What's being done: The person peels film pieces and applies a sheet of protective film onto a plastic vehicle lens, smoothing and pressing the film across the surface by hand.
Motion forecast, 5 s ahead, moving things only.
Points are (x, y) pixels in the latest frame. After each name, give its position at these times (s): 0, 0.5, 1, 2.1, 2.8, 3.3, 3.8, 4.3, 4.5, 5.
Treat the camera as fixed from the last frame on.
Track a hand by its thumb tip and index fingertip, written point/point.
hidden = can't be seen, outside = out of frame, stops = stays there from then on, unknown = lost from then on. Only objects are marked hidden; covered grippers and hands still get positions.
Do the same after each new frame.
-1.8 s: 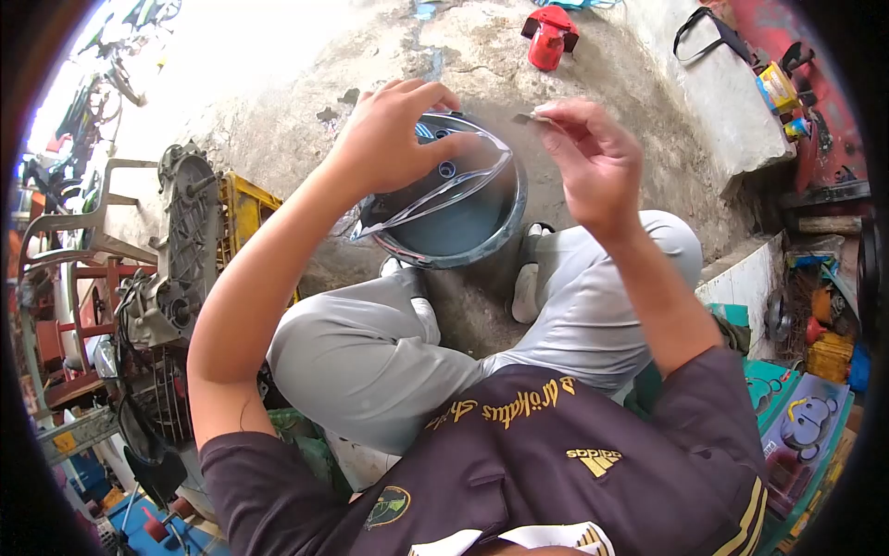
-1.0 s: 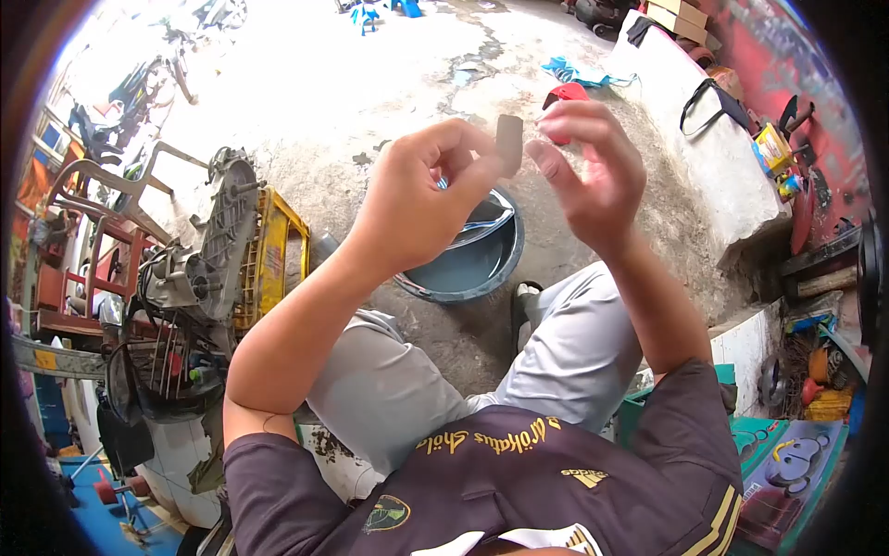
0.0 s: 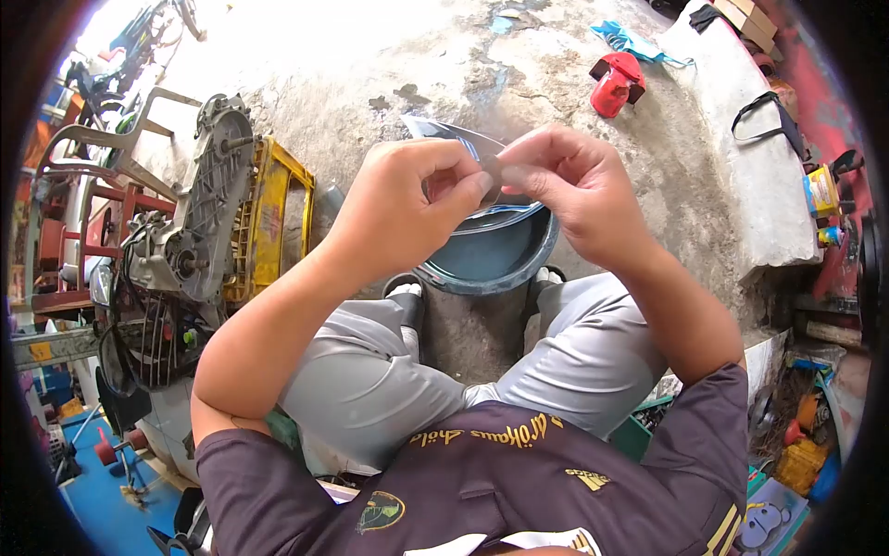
small gray-brown piece of sanding film: (492, 179) (506, 166) (512, 172) (495, 155) (504, 157) (520, 153) (575, 146) hidden hidden hidden
left hand: (480, 188)/(467, 192) (488, 174)/(480, 161) (493, 185)/(488, 171) (479, 161)/(463, 116) (488, 167)/(486, 154) (501, 160)/(497, 156) (519, 174)/(508, 125) (507, 199)/(490, 150) stops
right hand: (509, 177)/(497, 163) (521, 157)/(511, 160) (523, 159)/(514, 181) (507, 164)/(502, 159) (519, 164)/(517, 156) (526, 169)/(522, 164) (567, 148)/(562, 144) (514, 225)/(508, 229) (508, 222)/(502, 228) (506, 222)/(503, 228)

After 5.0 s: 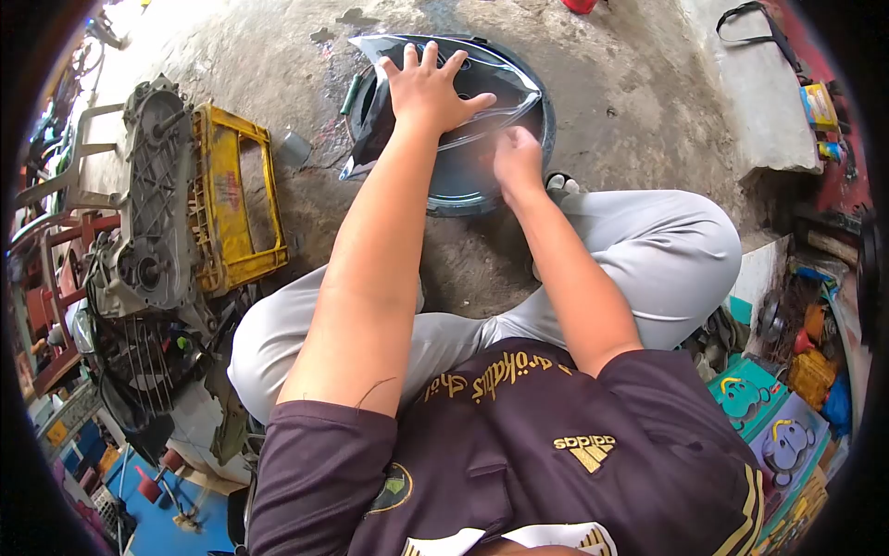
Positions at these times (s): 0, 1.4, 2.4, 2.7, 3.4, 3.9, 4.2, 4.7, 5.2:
glossy dark triangular plastic vehicle panel: (444, 101) (384, 110) (364, 103) (364, 102) (362, 103) (362, 104) (368, 104) (367, 111) (410, 72)
left hand: (489, 98)/(460, 51) (405, 115)/(401, 72) (415, 98)/(422, 63) (412, 96)/(422, 64) (415, 93)/(424, 64) (420, 87)/(426, 61) (420, 87)/(428, 62) (389, 57)/(356, 41) (417, 50)/(389, 16)
right hand: (494, 127)/(491, 135) (463, 124)/(456, 132) (434, 150)/(445, 147) (424, 154)/(437, 153) (405, 154)/(413, 153) (420, 154)/(431, 153) (485, 123)/(493, 126) (465, 107)/(463, 114) (532, 66)/(528, 71)

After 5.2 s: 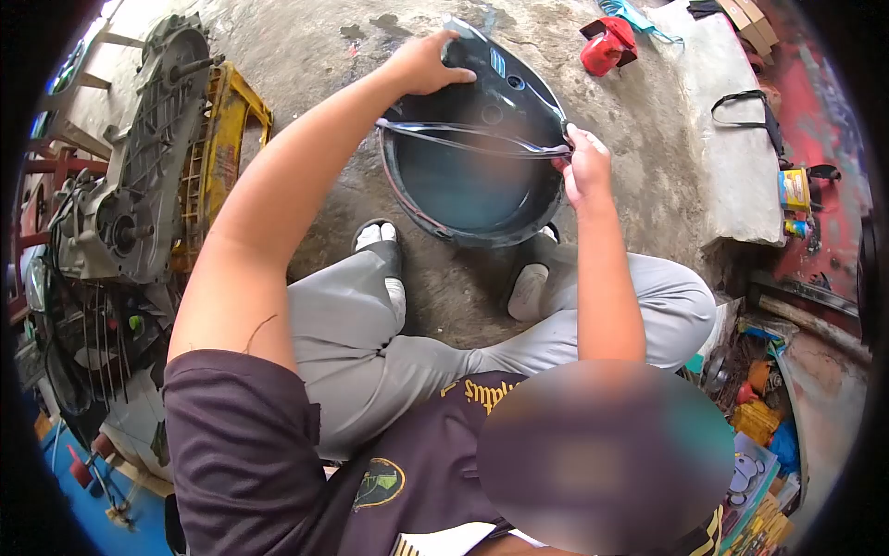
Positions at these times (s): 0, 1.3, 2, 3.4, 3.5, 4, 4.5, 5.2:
glossy dark triangular plastic vehicle panel: (475, 100) (498, 138) (513, 150) (507, 155) (508, 156) (510, 154) (511, 152) (513, 146)
left hand: (474, 79)/(453, 36) (497, 127)/(464, 80) (530, 172)/(546, 112) (528, 183)/(544, 121) (529, 183)/(545, 121) unknown
right hand: (569, 124)/(564, 127) (569, 143)/(563, 146) (582, 169)/(575, 176) (574, 175)/(574, 174) (576, 174)/(575, 170) (575, 170)/(575, 166) stops

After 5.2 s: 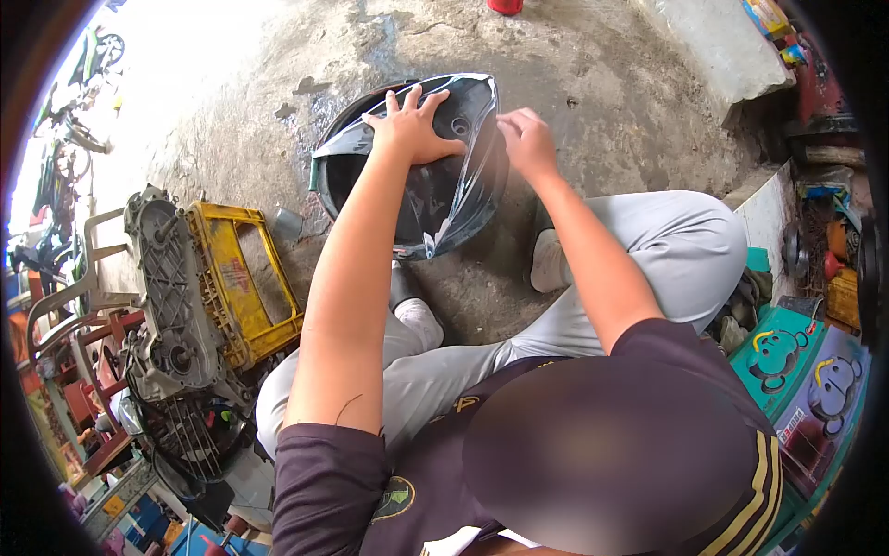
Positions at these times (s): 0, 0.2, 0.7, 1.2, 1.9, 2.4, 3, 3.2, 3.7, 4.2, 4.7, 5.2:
right hand: (501, 124)/(499, 120) (500, 116)/(499, 112) (499, 125)/(499, 122) (501, 125)/(502, 125) (499, 127)/(498, 125) (500, 103)/(501, 101) (500, 92)/(499, 95) (497, 87)/(498, 90) (493, 80)/(494, 84) (498, 90)/(499, 95) stops

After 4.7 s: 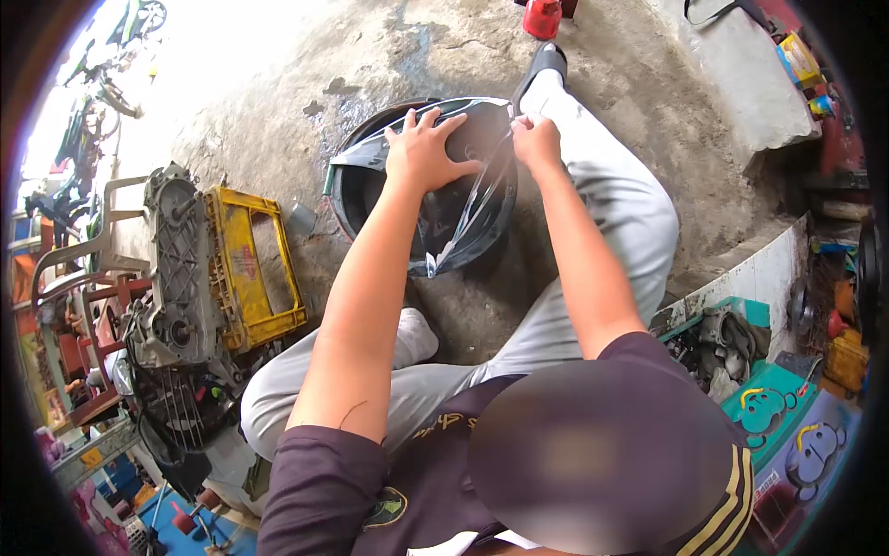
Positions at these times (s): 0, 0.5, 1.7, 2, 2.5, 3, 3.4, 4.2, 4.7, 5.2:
right hand: (515, 121)/(516, 125) (511, 116)/(515, 119) (512, 121)/(515, 125) (513, 107)/(514, 110) (513, 106)/(516, 110) (513, 109)/(516, 113) (518, 117)/(517, 122) (511, 152)/(511, 154) (510, 151)/(511, 154) (515, 140)/(516, 140)

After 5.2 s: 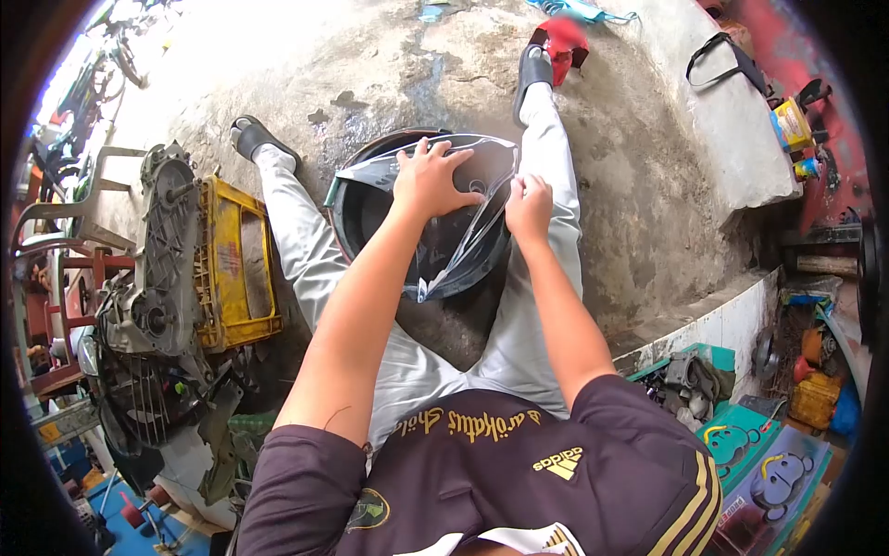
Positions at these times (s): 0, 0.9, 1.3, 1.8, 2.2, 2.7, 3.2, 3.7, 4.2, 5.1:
right hand: (517, 182)/(517, 182) (517, 175)/(516, 177) (516, 170)/(516, 174) (520, 169)/(519, 171) (518, 169)/(518, 170) (514, 183)/(515, 186) (515, 192)/(514, 197) (517, 183)/(516, 182) (523, 159)/(519, 157) (519, 189)/(517, 181)

